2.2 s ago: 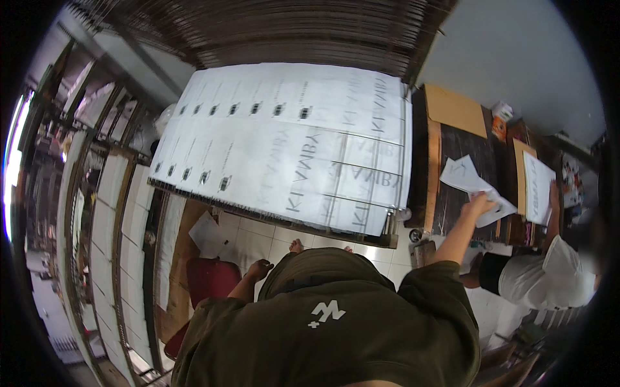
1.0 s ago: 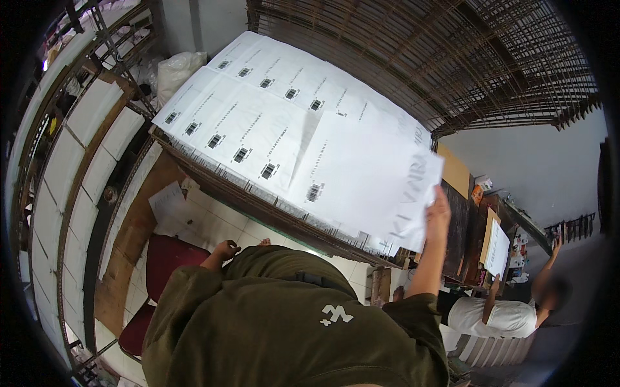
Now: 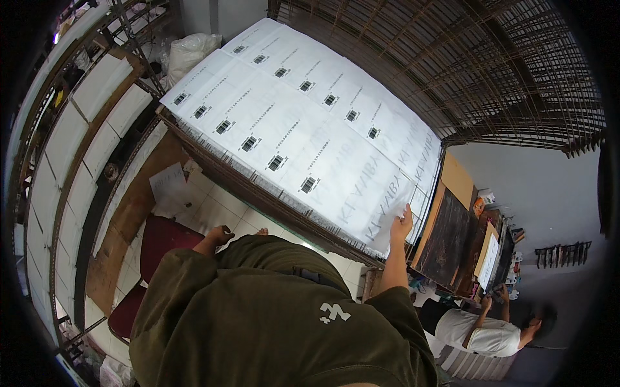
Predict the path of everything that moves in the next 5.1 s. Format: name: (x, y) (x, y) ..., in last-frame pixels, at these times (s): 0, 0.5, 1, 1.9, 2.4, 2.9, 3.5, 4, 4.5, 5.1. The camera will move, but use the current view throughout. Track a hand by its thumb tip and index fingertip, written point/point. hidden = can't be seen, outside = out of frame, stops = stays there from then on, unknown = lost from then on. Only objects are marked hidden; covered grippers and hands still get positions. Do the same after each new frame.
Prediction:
white printed KLAMBY sheet: hidden hidden hidden hidden (485, 262) (450, 250) (470, 248) (474, 203) (409, 184) (380, 207)
left hand: (234, 236)/(228, 232) (234, 235)/(228, 231) (233, 234)/(228, 231) (240, 232)/(235, 229) (266, 241)/(263, 238) (264, 257)/(259, 253) (266, 247)/(259, 244) (244, 252)/(238, 252) (254, 247)/(248, 244) (255, 252)/(247, 248)
right hand: (398, 218)/(409, 204) (395, 218)/(407, 205) (397, 217)/(408, 203) (416, 236)/(427, 232) (446, 262)/(444, 268) (437, 256)/(434, 255) (492, 236)/(498, 230) (491, 197)/(498, 172) (463, 203)/(468, 193) (416, 215)/(420, 209)

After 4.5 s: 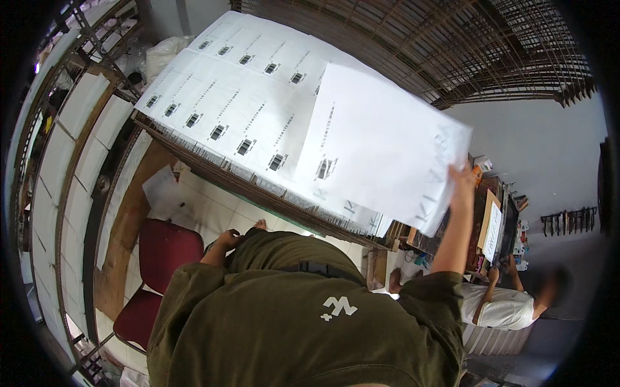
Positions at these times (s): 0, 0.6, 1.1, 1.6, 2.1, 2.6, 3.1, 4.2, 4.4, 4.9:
white printed KLAMBY sheet: (383, 150) (359, 180) (355, 178) (355, 184) stops
white printed KLAMBY sheet: hidden hidden hidden hidden (464, 222) (461, 214) (457, 156) (394, 133) (393, 132) (396, 136)
left hand: (243, 237)/(237, 235) (243, 242)/(236, 238) (242, 243)/(234, 240) (239, 241)/(233, 238) (251, 231)/(248, 230) (365, 224)/(365, 211) (451, 106)/(448, 102) (355, 147)/(354, 137) (354, 145)/(352, 134) (334, 220)/(335, 208)
right hand: (450, 167)/(455, 156) (404, 187)/(409, 180) (401, 185)/(406, 177) (427, 196)/(436, 192) (454, 263)/(447, 255) (482, 220)/(482, 216) (514, 151)/(514, 144) (409, 185)/(415, 181) (408, 184)/(414, 181) (416, 227)/(421, 229)

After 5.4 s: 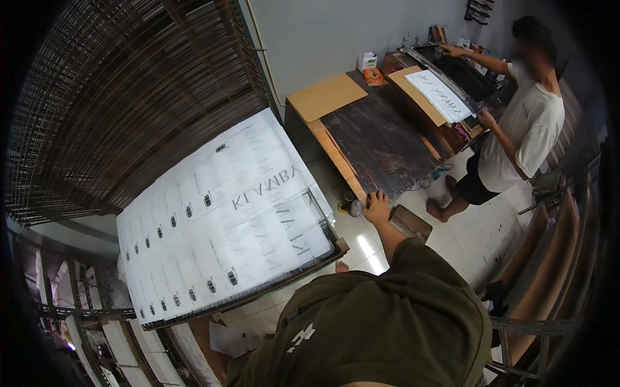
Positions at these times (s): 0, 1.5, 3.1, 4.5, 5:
white printed KLAMBY sheet: hidden (436, 103) (266, 145) (260, 186) (260, 186)
left hand: (278, 324)/(275, 323) (281, 313)/(279, 313) (198, 205)/(190, 185) (179, 194)/(154, 185) (94, 76)/(78, 67)
right hand: (365, 207)/(373, 193) (432, 153)/(441, 163) (301, 130)/(300, 110) (335, 204)/(343, 187) (358, 205)/(363, 194)

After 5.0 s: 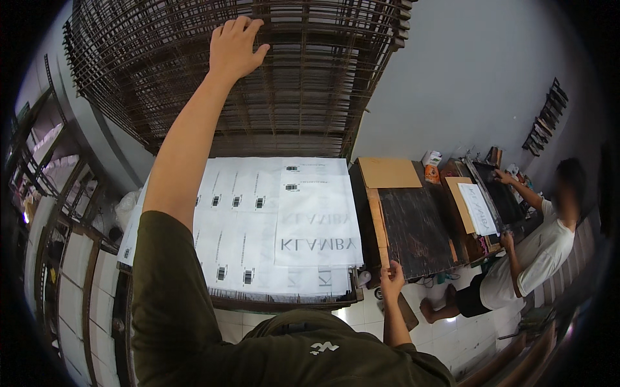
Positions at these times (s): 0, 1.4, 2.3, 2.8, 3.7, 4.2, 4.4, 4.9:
metal wire drying shelf: (247, 82) (246, 225) (231, 228) stops
white printed KLAMBY sheet: hidden (468, 213) (395, 199) (146, 210) (167, 186) (173, 181) (181, 177) (174, 181)
left hand: (267, 42)/(259, 21) (273, 306)/(269, 303) (235, 338)/(227, 335) (233, 366)/(228, 367) (222, 380)/(221, 384) (217, 372)/(215, 376) (220, 377)/(219, 381) (225, 370)/(222, 373)
right hand: (384, 268)/(391, 262) (421, 246)/(427, 250) (396, 177)/(403, 163) (159, 190)/(138, 190) (201, 186)/(204, 173) (212, 179)/(215, 166) (211, 180)/(215, 169) (229, 168)/(234, 157)

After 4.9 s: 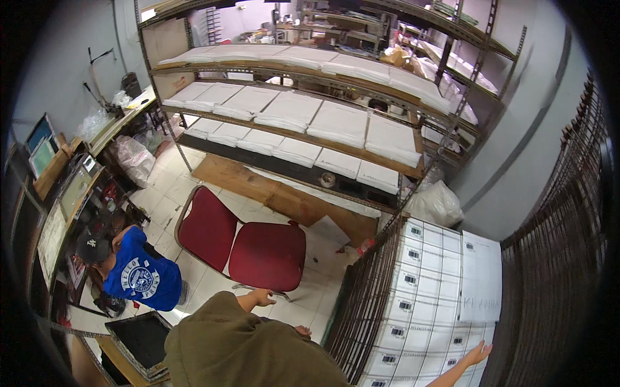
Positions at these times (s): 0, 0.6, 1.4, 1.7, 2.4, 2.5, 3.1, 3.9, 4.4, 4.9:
white printed KLAMBY sheet: hidden hidden hidden hidden hidden hidden hidden outside (488, 292) (479, 302)
left hand: (276, 303)/(271, 294) (304, 319)/(305, 312) (312, 347)/(314, 339) (305, 338)/(308, 332) (309, 332)/(312, 325) (307, 333)/(311, 325) (305, 335)/(310, 328) (275, 322)/(271, 314) (285, 317)/(281, 311) (278, 297)/(273, 290)

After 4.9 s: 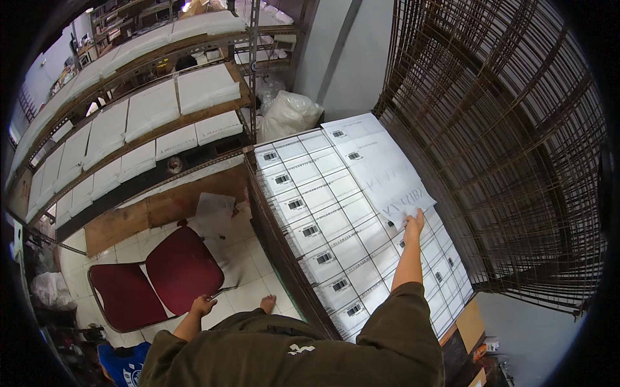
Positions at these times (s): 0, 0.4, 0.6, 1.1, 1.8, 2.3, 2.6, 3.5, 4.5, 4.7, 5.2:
white printed KLAMBY sheet: hidden hidden hidden hidden hidden hidden hidden outside (437, 379) (433, 380) (437, 384)
left hand: (216, 302)/(209, 298) (219, 303)/(212, 300) (219, 304)/(211, 301) (237, 294)/(231, 290) (297, 312)/(296, 304) (275, 312)/(274, 308) (279, 316)/(277, 310) (277, 319)/(272, 314) (278, 327)/(273, 316) (276, 329)/(270, 317) (279, 319)/(272, 309)
right hand: (407, 218)/(418, 209) (408, 215)/(418, 205) (406, 213)/(419, 206) (437, 310)/(447, 306) (399, 369)/(416, 365) (400, 366)/(419, 361) (400, 365)/(417, 360) (403, 364)/(417, 361) (413, 382)/(417, 371) outside/(419, 380) outside

